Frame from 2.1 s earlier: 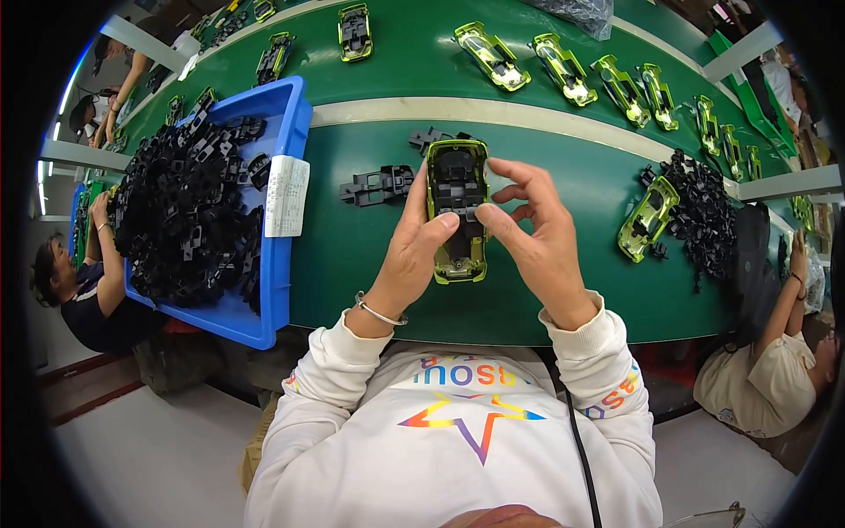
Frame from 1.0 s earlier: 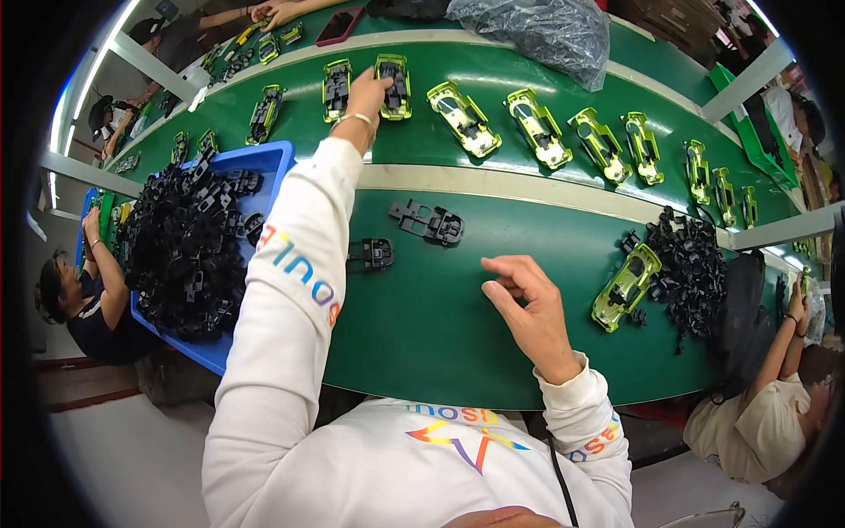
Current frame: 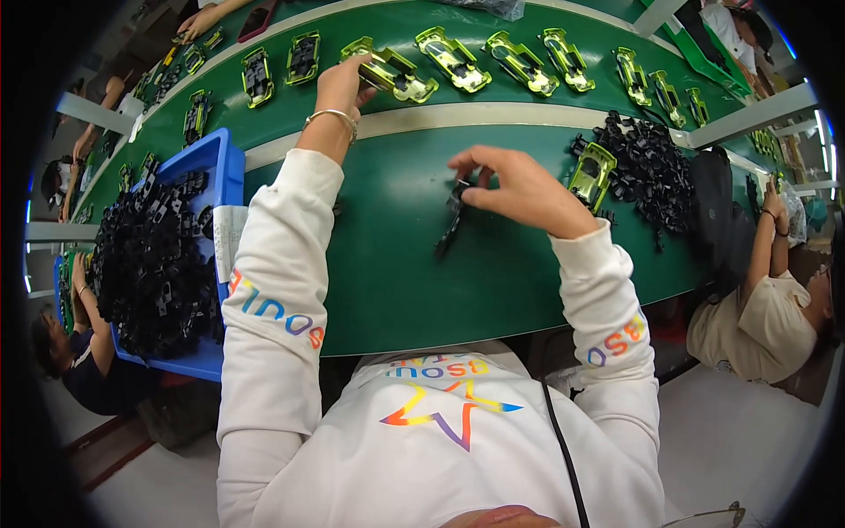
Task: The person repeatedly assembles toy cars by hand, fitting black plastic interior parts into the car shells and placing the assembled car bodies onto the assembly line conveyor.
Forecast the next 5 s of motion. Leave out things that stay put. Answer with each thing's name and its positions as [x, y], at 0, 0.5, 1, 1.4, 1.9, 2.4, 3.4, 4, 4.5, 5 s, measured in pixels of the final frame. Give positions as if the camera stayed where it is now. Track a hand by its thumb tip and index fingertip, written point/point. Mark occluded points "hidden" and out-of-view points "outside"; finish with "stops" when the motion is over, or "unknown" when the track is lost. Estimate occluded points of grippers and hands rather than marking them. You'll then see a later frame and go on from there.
lime green toy car shell: [389, 71] [341, 203] [350, 233] [337, 221] [334, 219] [330, 213] [356, 213] [407, 207] [373, 218] [363, 225]
black plastic car interior: [453, 215] [438, 205] [424, 188] [353, 210] [345, 211] [340, 207] [355, 204] [398, 192] [372, 205] [361, 211]
small black plastic part: hidden hidden hidden hidden hidden hidden hidden [603, 232] [424, 216] [380, 223]
left hand: [368, 56]/[370, 59] [324, 153]/[349, 143] [333, 183]/[373, 167] [316, 192]/[363, 161] [306, 199]/[360, 167] [299, 200]/[355, 164] [366, 215]/[378, 168] [401, 215]/[397, 151] [357, 210]/[370, 156] [381, 235]/[357, 158]
right hand: [471, 196]/[460, 171] [446, 232]/[459, 192] [447, 219]/[457, 180] [385, 236]/[389, 198] [373, 253]/[378, 210] [372, 251]/[376, 211] [389, 234]/[371, 195] [604, 237]/[606, 226] [437, 218]/[426, 195] [390, 217]/[397, 198]

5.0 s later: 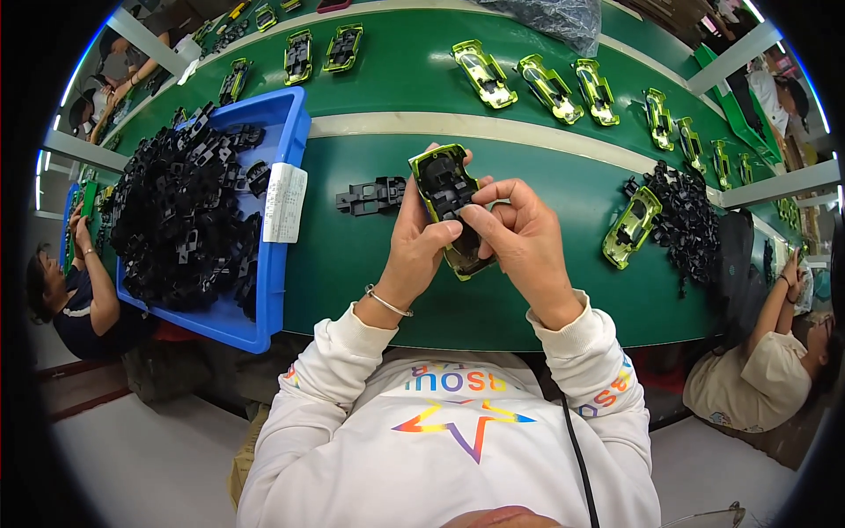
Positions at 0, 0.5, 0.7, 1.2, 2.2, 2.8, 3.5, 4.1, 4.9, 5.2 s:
lime green toy car shell: [452, 211] [455, 211] [456, 181] [397, 48] [344, 50] stops
lime green toy car shell: [485, 74] [485, 74] [485, 74] [485, 74] [440, 98] [433, 184] [451, 187] [444, 178] [444, 181] [452, 182]
black plastic car interior: [448, 198] [453, 199] [456, 169] [398, 45] [345, 47] stops
black plastic car interior: [372, 197] [372, 197] [372, 197] [372, 197] [372, 197] [527, 217] [458, 195] [444, 186] stops
small black plastic part: [456, 215] [456, 214] [456, 187] hidden hidden hidden hidden hidden hidden hidden
left hand: [457, 226]/[442, 148] [449, 222]/[440, 159] [448, 182]/[454, 138] [390, 39]/[386, 34] [418, 83]/[432, 81] [397, 148]/[433, 149] [406, 167]/[444, 153] [402, 172]/[448, 162] [409, 176]/[449, 165] [431, 187]/[447, 165]
right hand: [469, 212]/[475, 196] [467, 207]/[475, 196] [474, 194]/[475, 185] [494, 224]/[490, 214] [556, 222]/[562, 204] [536, 243]/[540, 212] [470, 233]/[478, 195] [451, 220]/[463, 192] [457, 227]/[455, 186] [469, 230]/[460, 190]

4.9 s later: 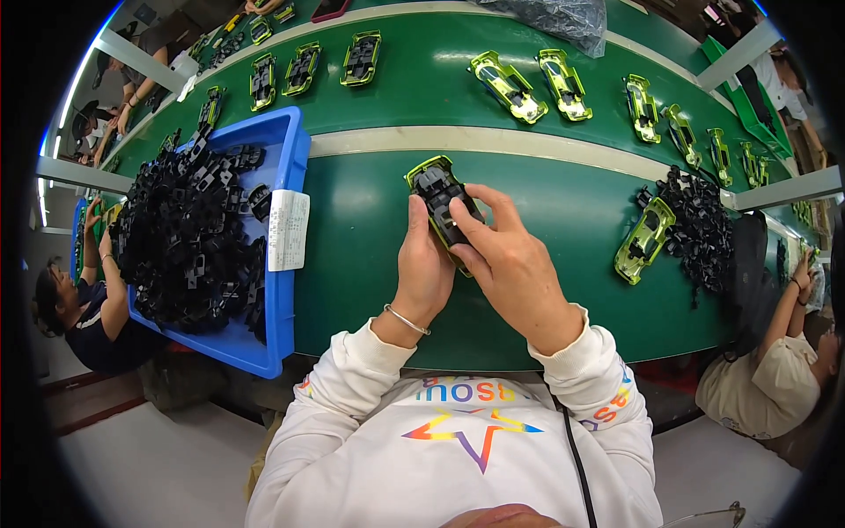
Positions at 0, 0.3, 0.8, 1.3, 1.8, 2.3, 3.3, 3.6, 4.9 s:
lime green toy car shell: [445, 214] [450, 211] [435, 209] [462, 210] [452, 217] [414, 205] [424, 214] [426, 221] [384, 44]
black plastic car interior: [445, 205] [448, 201] [433, 199] [462, 201] [451, 209] [412, 197] [418, 204] [421, 210] [382, 40]
handful of small black parts: hidden hidden hidden [673, 252] [547, 262] [557, 212] stops
small black plastic part: hidden hidden hidden hidden hidden [556, 250] [437, 220] [435, 226] hidden
left hand: [412, 200]/[454, 185] [435, 210]/[451, 186] [436, 206]/[440, 173] [462, 209]/[471, 178] [447, 216]/[458, 186] [405, 205]/[417, 174] [433, 235]/[406, 172] [424, 237]/[407, 176] [426, 65]/[399, 61]
right hand: [463, 251]/[459, 210] [476, 254]/[464, 215] [599, 246]/[605, 220] [653, 259]/[670, 241] [528, 286]/[537, 249] [563, 265]/[563, 248] [444, 221]/[458, 213] [450, 225]/[459, 216] [522, 246]/[513, 209]

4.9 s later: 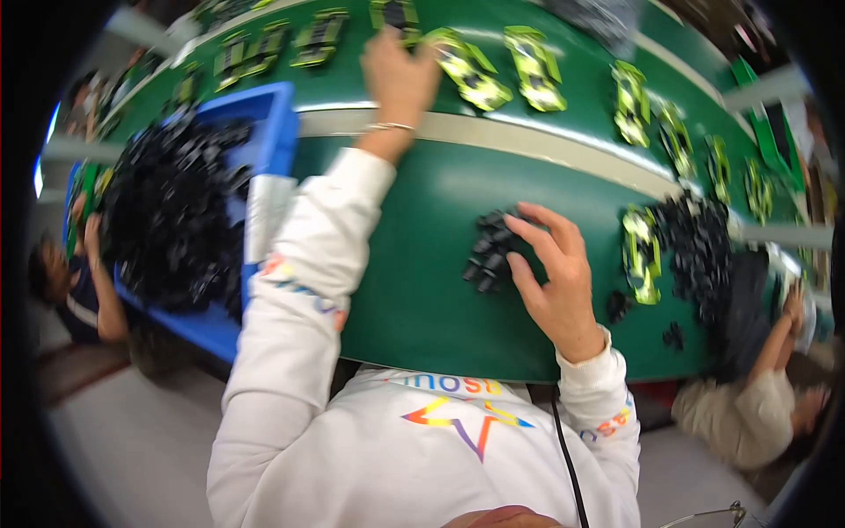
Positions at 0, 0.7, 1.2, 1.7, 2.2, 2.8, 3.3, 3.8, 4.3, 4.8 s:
lime green toy car shell: [395, 18] [335, 32] stops
lime green toy car shell: [469, 70] [383, 108] [403, 172] [411, 151] [378, 177] [373, 161] [376, 168] [374, 174] [398, 188] [382, 186]
black plastic car interior: [393, 15] [332, 31] stops
bunch of black car interiors: hidden [221, 299] [218, 279] [210, 276] [330, 286] [464, 250] [428, 253] stops
black plastic car interior: hidden hidden hidden hidden hidden [460, 260] [454, 273] [449, 283] [408, 186] [381, 192]
left hand: [439, 46]/[410, 38] [362, 158]/[372, 124] [372, 206]/[380, 176] [389, 193]/[399, 169] [371, 173]/[367, 153] [370, 144]/[370, 125] [340, 149]/[372, 131] [331, 159]/[359, 137] [349, 170]/[381, 148] [331, 171]/[367, 146]
right hand: [516, 261]/[511, 224] [276, 258]/[220, 193] [249, 289]/[224, 250] [233, 257]/[223, 246] [397, 256]/[393, 230] [492, 258]/[493, 226] [475, 264]/[462, 236] [464, 295]/[461, 259] [436, 187]/[440, 173] [406, 218]/[405, 177]

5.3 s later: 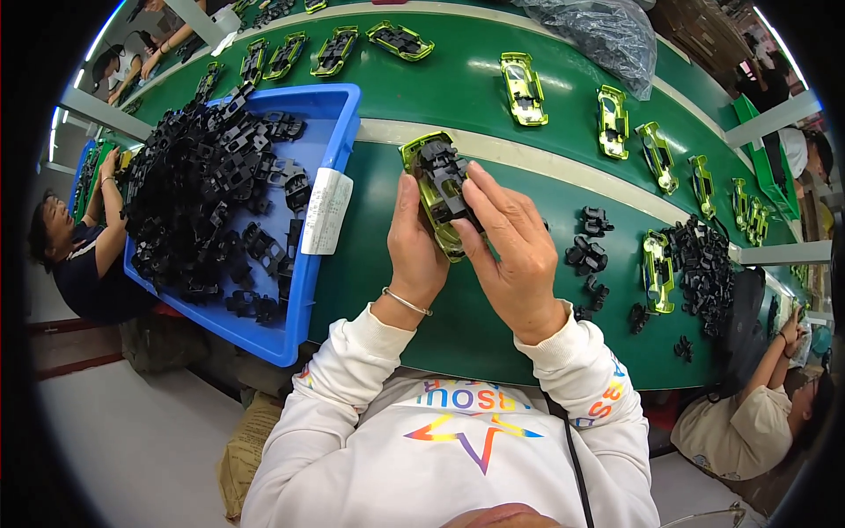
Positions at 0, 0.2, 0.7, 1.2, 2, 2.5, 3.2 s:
lime green toy car shell: [438, 197] [438, 198] [436, 197] [435, 197] [453, 203] [468, 216] [499, 227]
black plastic car interior: [449, 186] [443, 187] [439, 184] [436, 184] [452, 190] [467, 199] [500, 220]
left hand: [400, 180]/[445, 160] [397, 184]/[445, 163] [400, 183]/[444, 156] [395, 183]/[441, 156] [441, 196]/[459, 164] [458, 204]/[470, 171] [496, 222]/[496, 179]
right hand: [460, 224]/[468, 183] [455, 227]/[462, 188] [455, 232]/[454, 189] [455, 231]/[457, 190] [476, 244]/[467, 204] [489, 257]/[481, 218] [493, 179]/[485, 176]

